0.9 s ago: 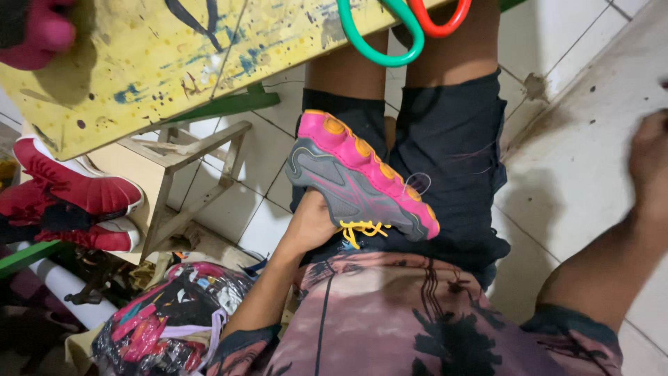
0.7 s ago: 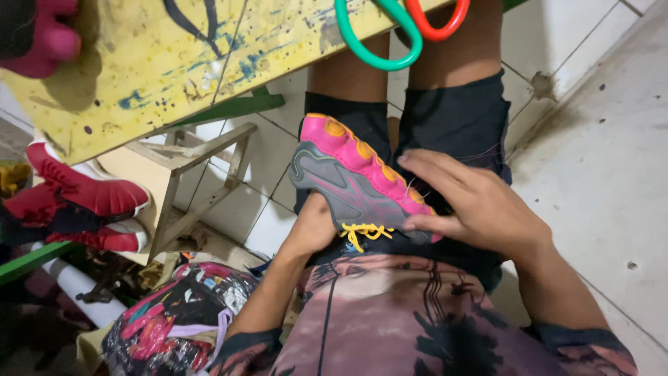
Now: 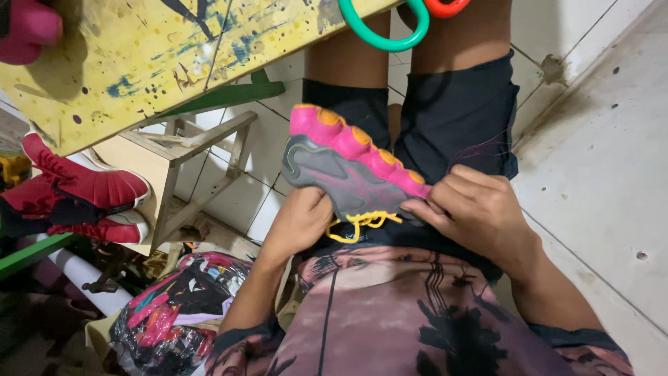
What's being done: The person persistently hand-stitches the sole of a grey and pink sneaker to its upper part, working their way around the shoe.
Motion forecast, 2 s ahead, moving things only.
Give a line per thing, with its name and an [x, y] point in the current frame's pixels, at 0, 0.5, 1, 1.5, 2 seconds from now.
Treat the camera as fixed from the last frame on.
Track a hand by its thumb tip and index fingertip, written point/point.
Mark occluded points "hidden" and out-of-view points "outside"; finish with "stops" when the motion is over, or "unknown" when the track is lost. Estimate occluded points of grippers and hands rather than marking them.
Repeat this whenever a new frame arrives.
right hand: [402, 206]/[451, 213] [417, 216]/[434, 194] [417, 208]/[454, 215] [413, 198]/[432, 186] [523, 123]/[545, 124]

